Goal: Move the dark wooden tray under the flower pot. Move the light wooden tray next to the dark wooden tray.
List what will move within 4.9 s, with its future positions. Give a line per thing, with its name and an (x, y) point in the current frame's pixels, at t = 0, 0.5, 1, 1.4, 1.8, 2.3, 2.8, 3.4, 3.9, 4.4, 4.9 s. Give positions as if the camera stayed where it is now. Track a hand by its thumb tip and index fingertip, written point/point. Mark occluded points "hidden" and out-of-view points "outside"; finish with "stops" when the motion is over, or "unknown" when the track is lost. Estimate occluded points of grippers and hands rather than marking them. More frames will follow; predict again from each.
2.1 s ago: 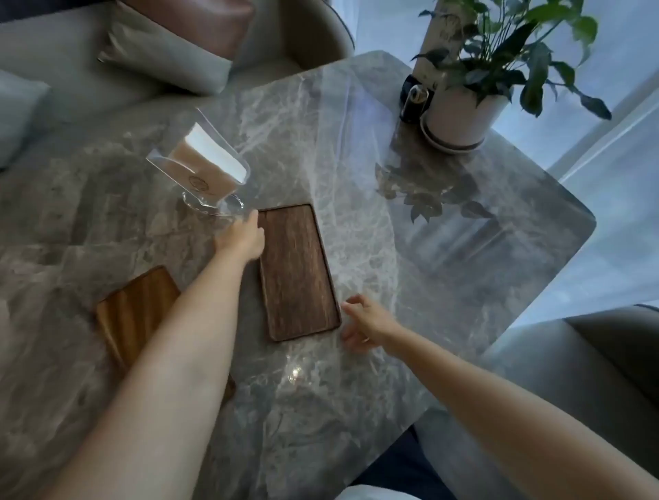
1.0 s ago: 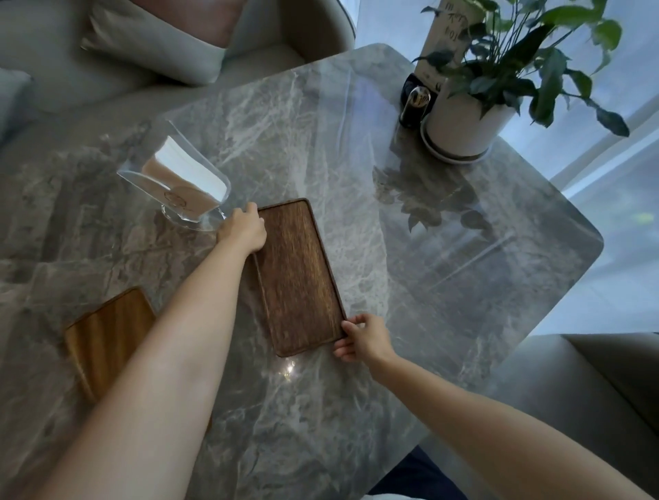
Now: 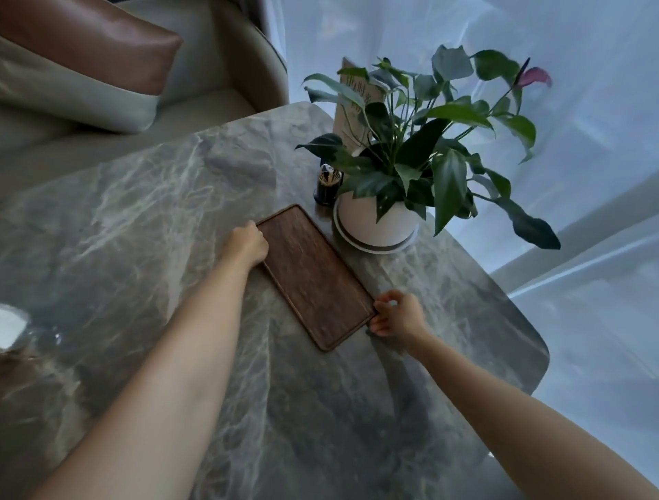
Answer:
dark wooden tray: (312, 277) (321, 260) stops
light wooden tray: outside outside outside outside outside outside outside outside outside outside (192, 362)
left hand: (254, 232)/(247, 230) (267, 222)/(258, 218) (234, 248)/(222, 214) (108, 340)/(89, 285) outside outside outside outside outside outside (98, 285)/(75, 280)
right hand: (377, 302)/(374, 303) (384, 285)/(381, 285) (360, 290)/(385, 261) (215, 345)/(264, 275) outside outside outside outside outside outside (278, 388)/(275, 412)

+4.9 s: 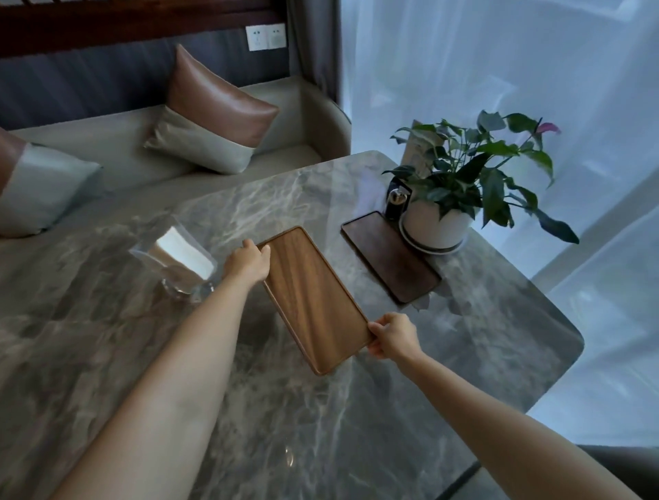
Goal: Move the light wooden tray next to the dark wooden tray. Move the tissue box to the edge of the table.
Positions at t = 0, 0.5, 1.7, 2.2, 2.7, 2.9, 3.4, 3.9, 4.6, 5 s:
light wooden tray: (314, 300) (344, 278) stops
clear acrylic tissue holder: (177, 260) (177, 260) (177, 260) (177, 260) (177, 260) (177, 260) (177, 260) (177, 258) (220, 262) (349, 230)
left hand: (263, 244)/(243, 245) (316, 239)/(302, 249) (316, 256)/(314, 247) (323, 260)/(318, 249) (257, 212)/(249, 190) (187, 204)/(175, 178) (135, 244)/(120, 226) (148, 245)/(136, 237) (188, 242)/(177, 240) (320, 201)/(309, 205)
right hand: (371, 322)/(372, 333) (396, 295)/(393, 300) (392, 289)/(390, 283) (398, 289)/(395, 286) (306, 231)/(326, 202) (236, 225)/(262, 181) (162, 273)/(190, 221) (181, 272)/(194, 226) (225, 278)/(240, 222) (354, 245)/(380, 189)

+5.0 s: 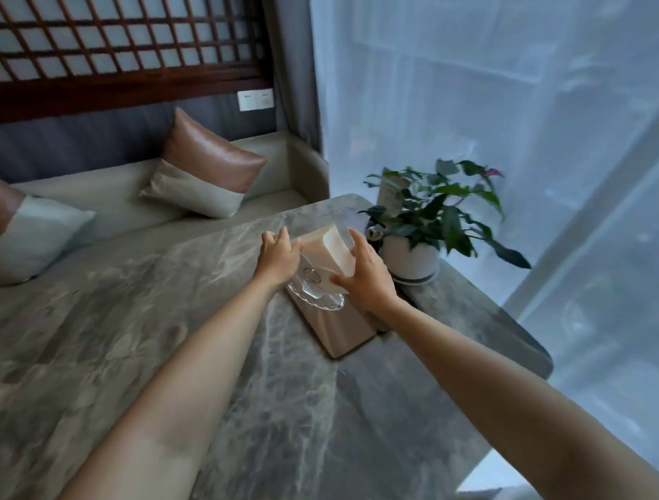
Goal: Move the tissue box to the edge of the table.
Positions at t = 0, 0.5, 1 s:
clear acrylic tissue holder: (323, 263) (483, 282) (535, 309)
left hand: (297, 239)/(288, 242) (459, 258)/(442, 257) (512, 286)/(497, 289)
right hand: (328, 276)/(349, 226) (490, 299)/(515, 257) (541, 327)/(564, 290)

